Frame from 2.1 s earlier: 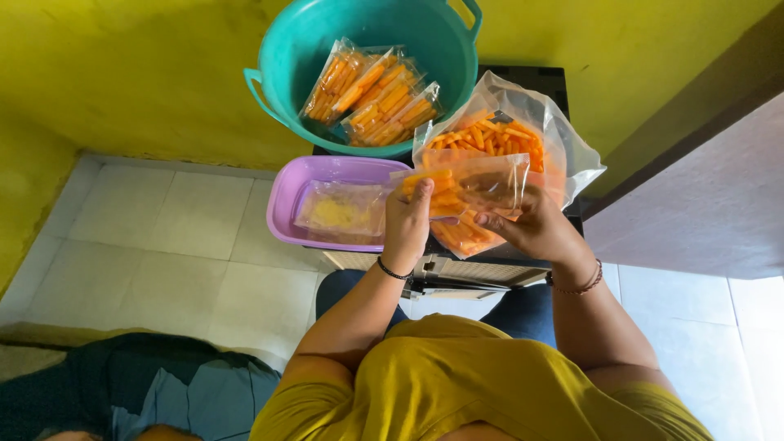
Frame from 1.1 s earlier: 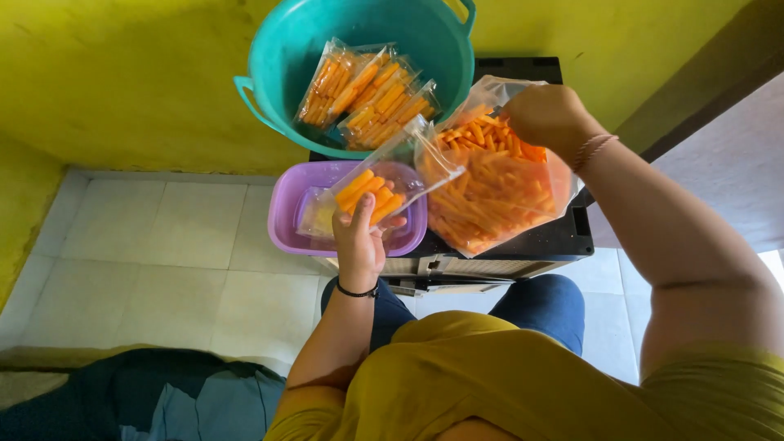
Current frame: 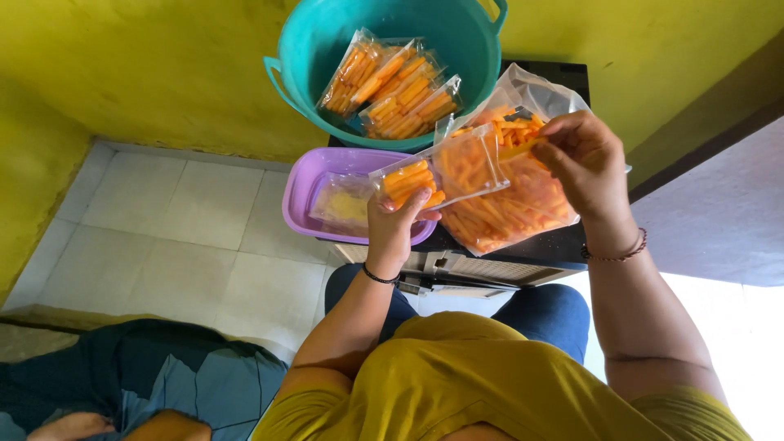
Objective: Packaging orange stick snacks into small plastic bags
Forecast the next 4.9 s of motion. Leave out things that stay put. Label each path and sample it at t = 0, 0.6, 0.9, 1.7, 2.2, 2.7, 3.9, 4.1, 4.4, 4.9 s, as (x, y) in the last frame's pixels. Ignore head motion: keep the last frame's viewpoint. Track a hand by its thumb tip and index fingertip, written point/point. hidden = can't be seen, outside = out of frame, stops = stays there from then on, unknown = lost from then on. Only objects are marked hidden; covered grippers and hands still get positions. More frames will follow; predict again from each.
small clear plastic bag of orange sticks: (439, 173) (460, 183) (459, 186) (457, 184) (460, 190) (466, 190) (415, 197) (405, 198) stops
orange snack stick: (519, 148) (477, 195) (472, 198) (452, 205) hidden hidden hidden hidden hidden hidden
left hand: (427, 191)/(412, 173) (451, 198)/(440, 174) (459, 206)/(449, 186) (447, 197)/(439, 180) (428, 184)/(437, 179) (436, 183)/(443, 178) (386, 186)/(406, 187) (369, 190)/(391, 191) (363, 191)/(382, 189) (374, 191)/(388, 187)
right hand: (530, 147)/(541, 129) (504, 187)/(500, 179) (486, 185)/(485, 173) (540, 205)/(489, 195) (514, 226)/(486, 203) (505, 241)/(479, 204) (574, 107)/(574, 87) (531, 122)/(529, 123) (512, 144)/(515, 131) (517, 135)/(513, 124)

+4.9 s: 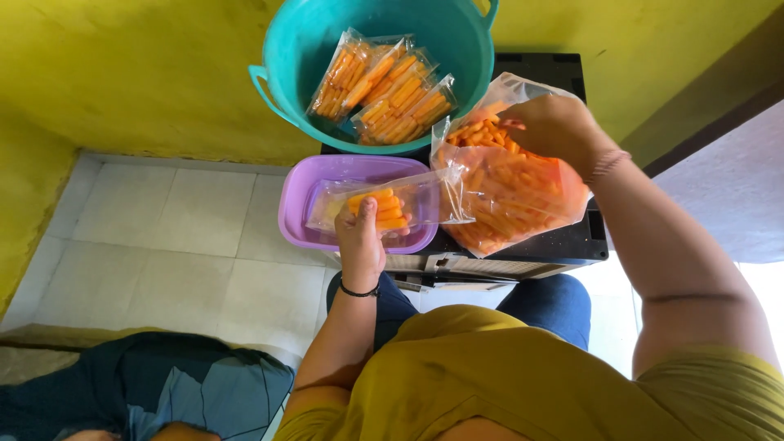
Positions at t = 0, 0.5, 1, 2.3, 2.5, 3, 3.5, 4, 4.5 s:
small clear plastic bag of orange sticks: (404, 203) (426, 191) (442, 201) (440, 190) (444, 194) (452, 207) (397, 199) (396, 193) (417, 192)
orange snack stick: hidden (507, 179) (462, 211) (441, 193) hidden hidden hidden hidden hidden
left hand: (368, 198)/(382, 193) (389, 188)/(398, 185) (415, 196)/(414, 193) (412, 187)/(416, 187) (415, 183)/(423, 182) (420, 194)/(430, 194) (358, 200)/(384, 192) (363, 195)/(374, 182) (382, 192)/(386, 185)
right hand: (510, 129)/(506, 118) (528, 185)/(528, 172) (493, 208)/(482, 207) (546, 193)/(498, 183) (517, 203)/(477, 184) (474, 254)/(456, 198) (509, 133)/(502, 122) (509, 118)/(504, 119) (508, 182)/(506, 169)

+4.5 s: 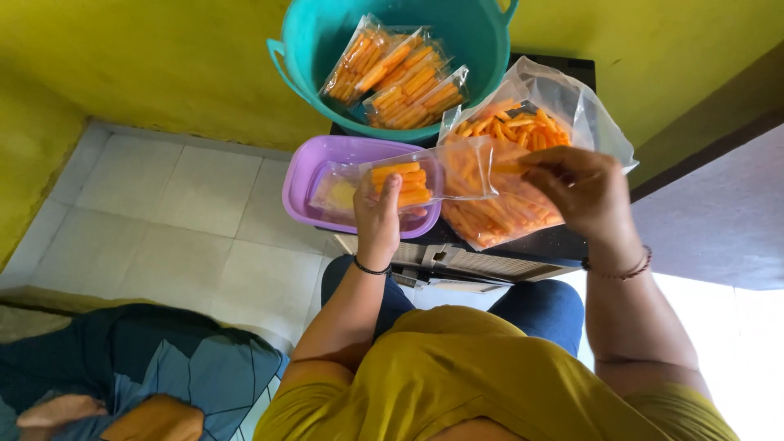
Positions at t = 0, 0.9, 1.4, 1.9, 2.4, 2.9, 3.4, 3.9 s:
small clear plastic bag of orange sticks: (429, 175) (461, 209) (469, 228) (463, 235) (470, 233) (478, 252) (381, 169) (398, 155)
orange snack stick: (508, 167) (468, 216) (473, 232) (471, 236) hidden hidden hidden hidden
left hand: (394, 171)/(398, 166) (444, 214)/(434, 200) (456, 234)/(449, 221) (453, 241)/(443, 222) (458, 236)/(448, 216) (468, 256)/(459, 235) (357, 183)/(361, 172) (374, 169)/(381, 156)
right hand: (520, 171)/(519, 157) (482, 218)/(485, 207) (485, 233)/(498, 226) (522, 241)/(504, 237) (530, 285)/(496, 239) (486, 304)/(482, 265) (546, 127)/(545, 115) (527, 139)/(528, 136)

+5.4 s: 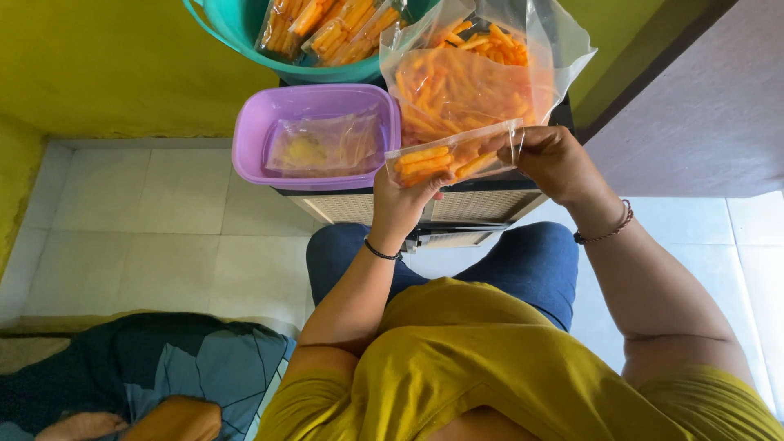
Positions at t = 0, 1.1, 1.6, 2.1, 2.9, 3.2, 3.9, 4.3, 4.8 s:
small clear plastic bag of orange sticks: (453, 156) (463, 165) (440, 154) (438, 165) (383, 183) (337, 176) (342, 164) (333, 78) (356, 39)
orange snack stick: (475, 164) (474, 174) (453, 170) (436, 178) hidden hidden hidden hidden hidden
left hand: (455, 174)/(437, 151) (457, 175)/(451, 154) (432, 164)/(424, 142) (396, 160)/(417, 145) (359, 184)/(369, 173) (295, 196)/(327, 181) (299, 190)/(325, 162) (309, 99)/(314, 73) (343, 62)/(336, 44)
right hand: (496, 152)/(477, 148) (494, 173)/(485, 168) (543, 147)/(501, 152) (497, 193)/(460, 171) (443, 199)/(434, 181) (489, 26)/(482, 28) (480, 68)/(469, 47) (490, 54)/(457, 19) outside

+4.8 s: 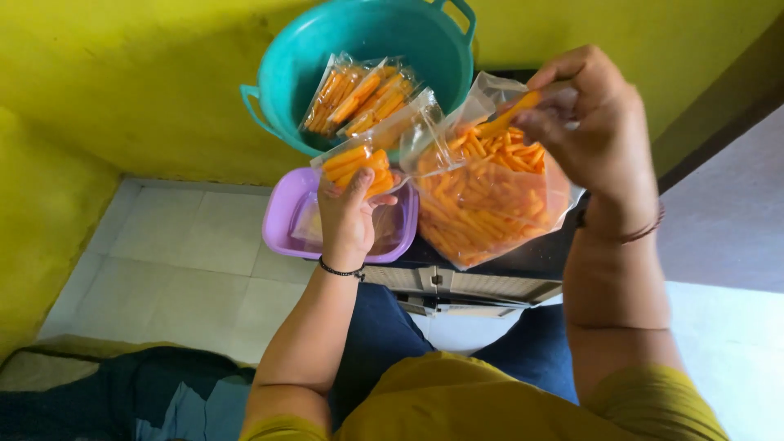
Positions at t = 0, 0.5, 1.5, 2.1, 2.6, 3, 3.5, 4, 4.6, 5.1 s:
small clear plastic bag of orange sticks: (382, 149) (419, 149) (444, 152) (417, 162) (386, 185) (384, 188) (394, 181) (398, 189) (374, 202) (365, 198)
orange snack stick: (510, 114) (466, 134) (473, 176) (444, 171) (413, 199) (408, 198) (419, 195) (425, 206) (396, 217) (387, 210)
orange snack stick: hidden hidden hidden hidden hidden (501, 134) (454, 157) (422, 198) (391, 206) (383, 199)
left hand: (368, 171)/(365, 150) (397, 171)/(387, 152) (429, 175)/(422, 155) (403, 173)/(393, 156) (364, 204)/(359, 185) (364, 204)/(359, 186) (378, 197)/(361, 179) (385, 207)/(378, 186) (349, 221)/(347, 203) (340, 217)/(338, 199)
right hand: (516, 114)/(539, 87) (487, 138)/(497, 130) (520, 182)/(469, 167) (548, 116)/(539, 96) (537, 155)/(539, 168) (513, 129)/(502, 127) (454, 163)/(467, 145) (451, 182)/(450, 176) (507, 131)/(497, 132) (518, 136)/(497, 134)

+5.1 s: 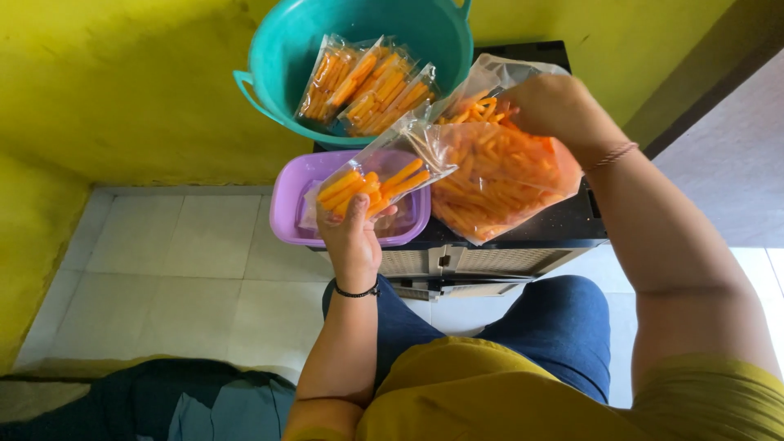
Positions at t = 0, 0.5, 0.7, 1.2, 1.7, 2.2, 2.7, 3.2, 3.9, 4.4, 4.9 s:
small clear plastic bag of orange sticks: (383, 173) (388, 178) (396, 181) (408, 183) (374, 172) (374, 175) (382, 178) (393, 190) (411, 199) (381, 176) (385, 164)
orange snack stick: (407, 184) (416, 188) (423, 192) (435, 196) (396, 181) (398, 185) (404, 189) (417, 199) (437, 212) (404, 188) (408, 174)
orange snack stick: (402, 173) (409, 179) (417, 185) (432, 189) (392, 174) (394, 180) (402, 182) (413, 193) (436, 204) (402, 181) (404, 166)
orange snack stick: hidden (463, 135) (438, 164) (428, 182) (390, 170) (392, 174) (400, 177) (411, 190) (433, 200) (400, 176) (402, 161)
orange snack stick: hidden hidden hidden hidden hidden hidden hidden (473, 155) (432, 195) (398, 171) (401, 157)
left hand: (361, 194)/(354, 177) (370, 198)/(364, 181) (382, 198)/(362, 177) (395, 200)/(375, 180) (352, 189)/(344, 175) (352, 195)/(346, 179) (360, 198)/(355, 180) (372, 210)/(367, 190) (397, 215)/(382, 193) (361, 197)/(358, 182) (364, 183)/(361, 167)
right hand: (521, 106)/(499, 105) (475, 134)/(491, 116) (451, 161)/(461, 140) (461, 167)/(450, 164) (494, 115)/(489, 116) (500, 124)/(499, 123) (518, 143)/(529, 159) (494, 148)/(500, 144) (463, 182)/(454, 181) (541, 132)/(548, 154) (517, 118)/(520, 118)

